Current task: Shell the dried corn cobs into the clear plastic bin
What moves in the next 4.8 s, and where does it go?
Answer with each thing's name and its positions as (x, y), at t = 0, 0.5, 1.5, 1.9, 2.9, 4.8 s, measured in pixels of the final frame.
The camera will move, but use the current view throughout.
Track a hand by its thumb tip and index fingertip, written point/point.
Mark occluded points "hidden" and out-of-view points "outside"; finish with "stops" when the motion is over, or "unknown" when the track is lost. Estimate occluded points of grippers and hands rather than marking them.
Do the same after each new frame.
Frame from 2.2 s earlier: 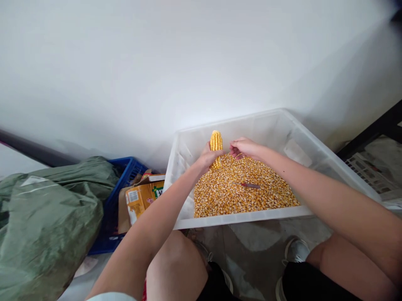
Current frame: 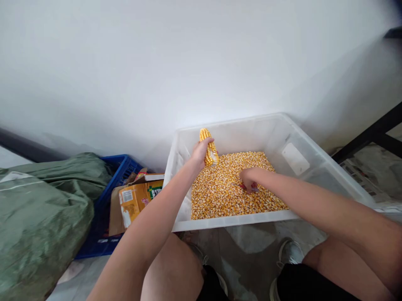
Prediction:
small red-handled screwdriver: (247, 187) (225, 146) (229, 149) (230, 149) (225, 154) (229, 154)
left hand: (215, 137)/(211, 141) (211, 129)/(212, 139) unknown
right hand: (253, 193)/(252, 189) (226, 147)/(224, 151) (227, 151)/(239, 157) (228, 151)/(238, 157) (230, 164)/(227, 163) (232, 159)/(233, 164)

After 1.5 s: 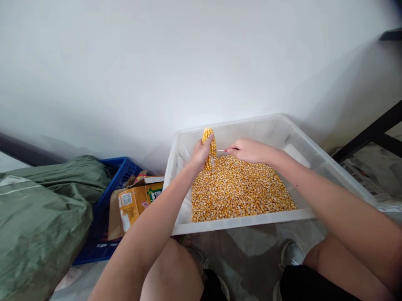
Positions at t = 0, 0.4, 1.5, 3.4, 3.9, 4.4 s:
small red-handled screwdriver: (229, 150) (230, 151) (225, 156) (229, 156) (229, 158) (231, 159)
right hand: (227, 152)/(239, 158) (228, 152)/(238, 159) (230, 165)/(227, 165) (232, 161)/(233, 166) (233, 164)/(232, 168) (234, 165)/(235, 168)

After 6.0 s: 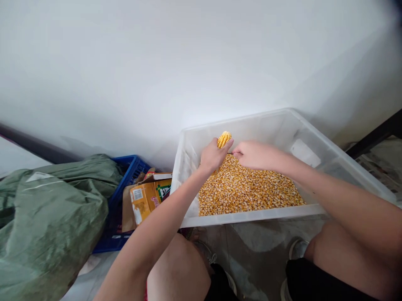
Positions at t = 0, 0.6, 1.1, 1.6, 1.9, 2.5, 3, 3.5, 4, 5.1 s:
dried yellow corn cob: (221, 147) (219, 145) (215, 148) (216, 146) (217, 145) (234, 154) (234, 150) (237, 152) (238, 151) (243, 148)
small red-handled screwdriver: (237, 154) (232, 153) (227, 144) (238, 138) (244, 135) (243, 129) (249, 128) (248, 130) (251, 129) (258, 126)
left hand: (233, 139)/(223, 147) (228, 136)/(220, 144) (218, 127)/(222, 141) unknown
right hand: (241, 159)/(244, 163) (236, 160)/(238, 164) (230, 148)/(223, 150) unknown

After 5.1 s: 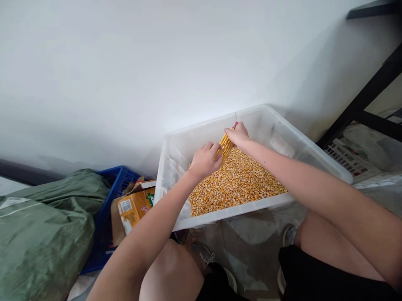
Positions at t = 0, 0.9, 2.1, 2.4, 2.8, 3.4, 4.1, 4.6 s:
dried yellow corn cob: (224, 148) (225, 147) (221, 150) (222, 149) (224, 154) (223, 151) (216, 154) (220, 157)
small red-handled screwdriver: (236, 125) (236, 125) (232, 125) (232, 126) (228, 128) (229, 125) (224, 128) (227, 129)
left hand: (222, 155)/(221, 150) (225, 160)/(222, 150) (217, 154)/(219, 151) (216, 153)/(218, 152) (222, 154)/(222, 152) (219, 151)/(217, 152) (222, 146)/(220, 147) (223, 148)/(223, 147)
right hand: (225, 130)/(232, 128) (225, 132)/(231, 128) (222, 133)/(229, 129) (220, 133)/(227, 130) (218, 138)/(225, 133) (220, 135)/(226, 130) (213, 137)/(220, 132) (217, 136)/(223, 132)

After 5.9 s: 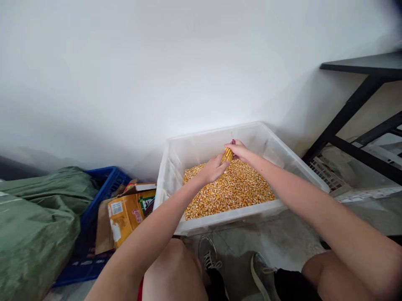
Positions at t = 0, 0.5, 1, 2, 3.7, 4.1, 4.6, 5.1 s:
small red-handled screwdriver: (233, 141) (229, 141) (225, 143) (229, 140) hidden (238, 135) (240, 133) (243, 133)
left hand: (229, 163)/(227, 150) (225, 162)/(223, 152) (223, 159)/(220, 151) (224, 160)/(225, 150) (226, 164)/(229, 159) (226, 167)/(229, 156) (226, 167)/(227, 159) (224, 170)/(228, 157)

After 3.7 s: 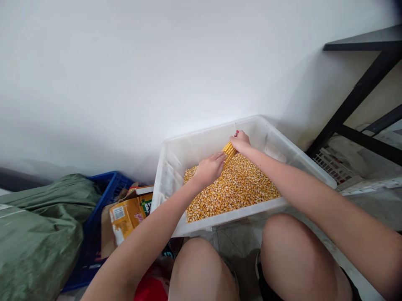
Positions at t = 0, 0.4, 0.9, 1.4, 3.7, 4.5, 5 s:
dried yellow corn cob: (227, 154) (228, 153) (229, 152) (230, 152) (208, 159) (201, 150) (201, 150)
small red-handled screwdriver: hidden (236, 132) (238, 130) (241, 129) (200, 137) (214, 145) (214, 148)
left hand: (225, 163)/(227, 157) (224, 166)/(227, 154) (224, 167)/(226, 158) (223, 170)/(226, 155) (213, 150)/(213, 152) (207, 148)/(200, 148) (211, 150)/(200, 150)

